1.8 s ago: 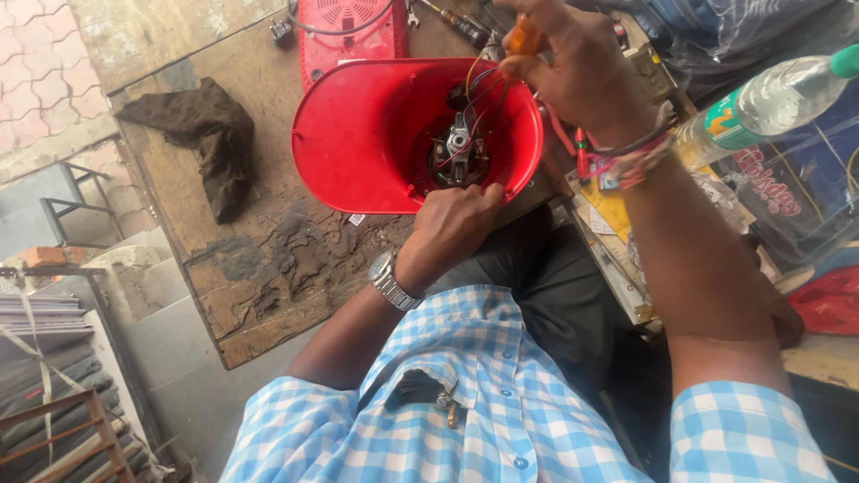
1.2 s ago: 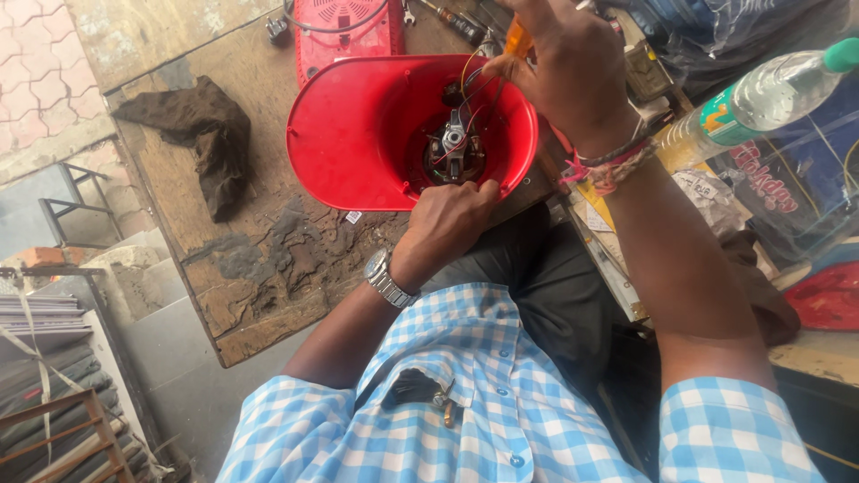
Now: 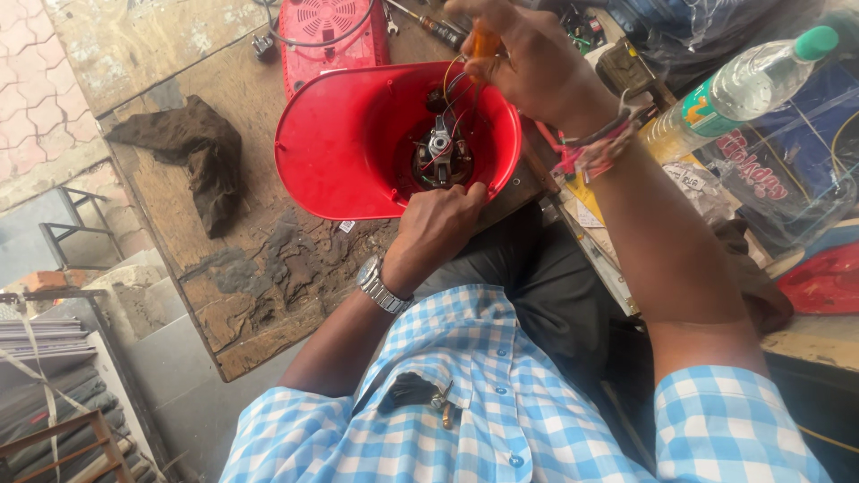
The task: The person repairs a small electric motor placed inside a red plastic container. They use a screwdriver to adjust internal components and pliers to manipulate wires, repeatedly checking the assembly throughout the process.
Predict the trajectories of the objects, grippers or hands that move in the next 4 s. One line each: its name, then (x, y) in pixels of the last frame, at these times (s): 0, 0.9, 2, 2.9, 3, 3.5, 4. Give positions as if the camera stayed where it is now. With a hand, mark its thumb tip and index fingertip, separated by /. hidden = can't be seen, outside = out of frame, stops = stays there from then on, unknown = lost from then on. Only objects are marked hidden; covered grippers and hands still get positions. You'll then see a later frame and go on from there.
right hand: (455, 63)/(451, 5) (476, 64)/(462, 20) (467, 54)/(454, 2) (460, 71)/(456, 12) (458, 70)/(460, 2) (469, 61)/outside (472, 59)/(468, 0)

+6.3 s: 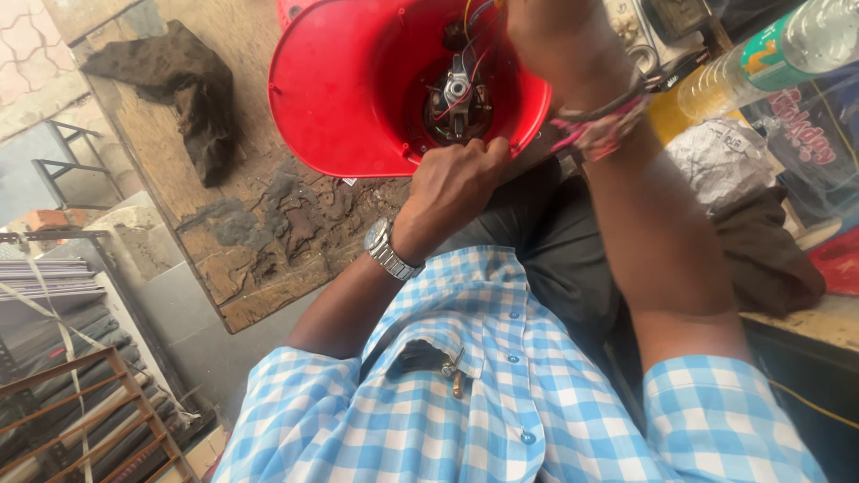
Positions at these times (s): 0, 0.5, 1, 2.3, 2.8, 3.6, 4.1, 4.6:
red plastic housing with motor: (409, 83) (403, 84) (402, 85) (407, 83) (415, 85) (421, 78) (428, 93) (448, 110)
orange-handled screwdriver: hidden hidden (430, 23) hidden hidden (589, 81) (595, 71) (595, 71)
left hand: (485, 161)/(484, 160) (490, 160)/(488, 159) (501, 161)/(490, 160) (491, 158)/(498, 149) (495, 153)/(494, 146) (422, 167)/(414, 131) (475, 169)/(467, 122) (386, 130)/(344, 73)

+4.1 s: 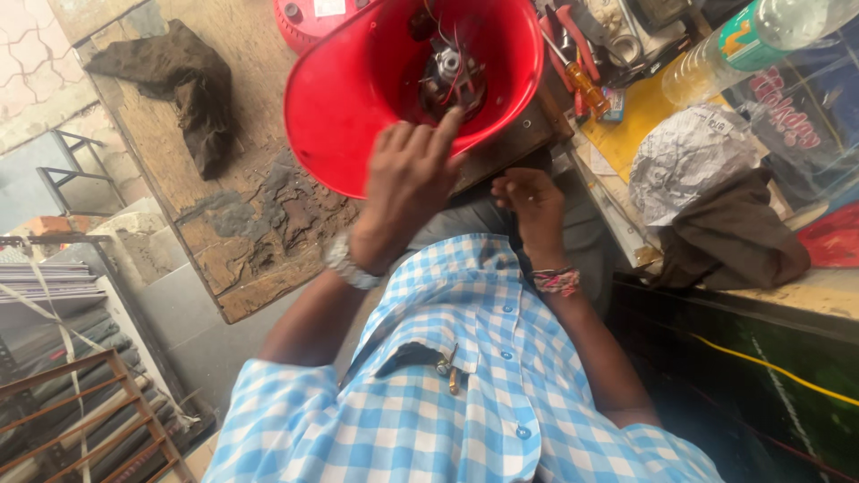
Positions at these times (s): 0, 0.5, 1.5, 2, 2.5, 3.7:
red plastic housing with motor: (413, 83) (432, 99) (466, 114) (461, 118) (459, 128) (474, 117)
left hand: (461, 157)/(451, 111) (373, 120)/(330, 63) (378, 165)/(386, 156) (458, 185)/(447, 160) (454, 189)/(443, 168) (467, 181)/(456, 150)
right hand: (513, 180)/(513, 173) (513, 227)/(508, 220) (578, 163)/(584, 153) (599, 0)/outside outside outside

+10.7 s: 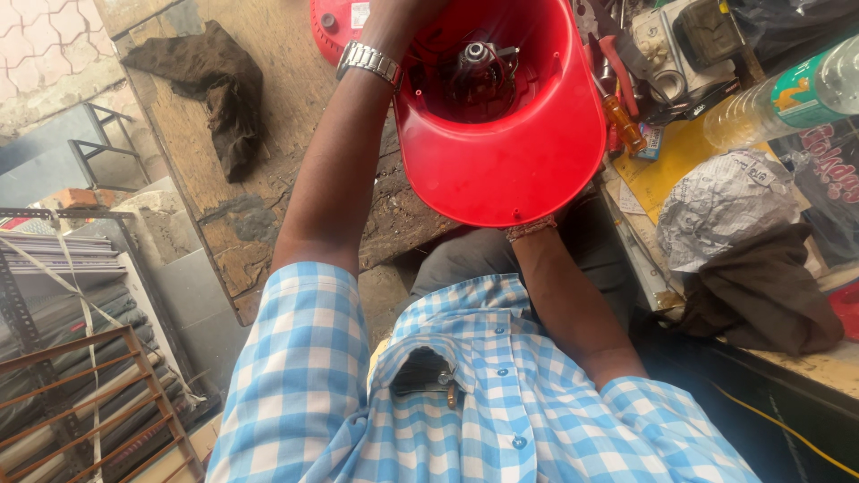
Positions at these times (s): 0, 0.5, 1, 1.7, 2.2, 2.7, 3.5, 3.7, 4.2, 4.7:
red plastic housing with motor: (497, 97) (497, 111) (497, 129) (497, 129) (497, 129) (497, 129) (492, 134) (491, 138) stops
right hand: (484, 144)/(486, 137) (576, 104)/(579, 97) (483, 75)/(475, 63) unknown

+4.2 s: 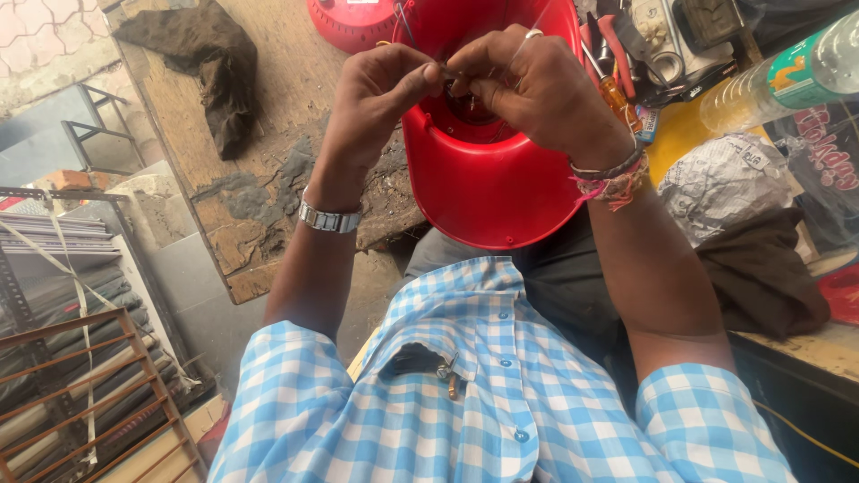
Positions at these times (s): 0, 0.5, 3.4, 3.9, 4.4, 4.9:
left hand: (432, 74)/(441, 74) (435, 85)/(441, 78) (420, 135)/(407, 109) (385, 74)/(375, 38) (424, 69)/(422, 44) (404, 24)/(384, 38)
right hand: (470, 85)/(454, 70) (456, 80)/(458, 60) (516, 14)/(517, 7) (480, 37)/(477, 28) (449, 75)/(438, 38) (483, 22)/(482, 11)

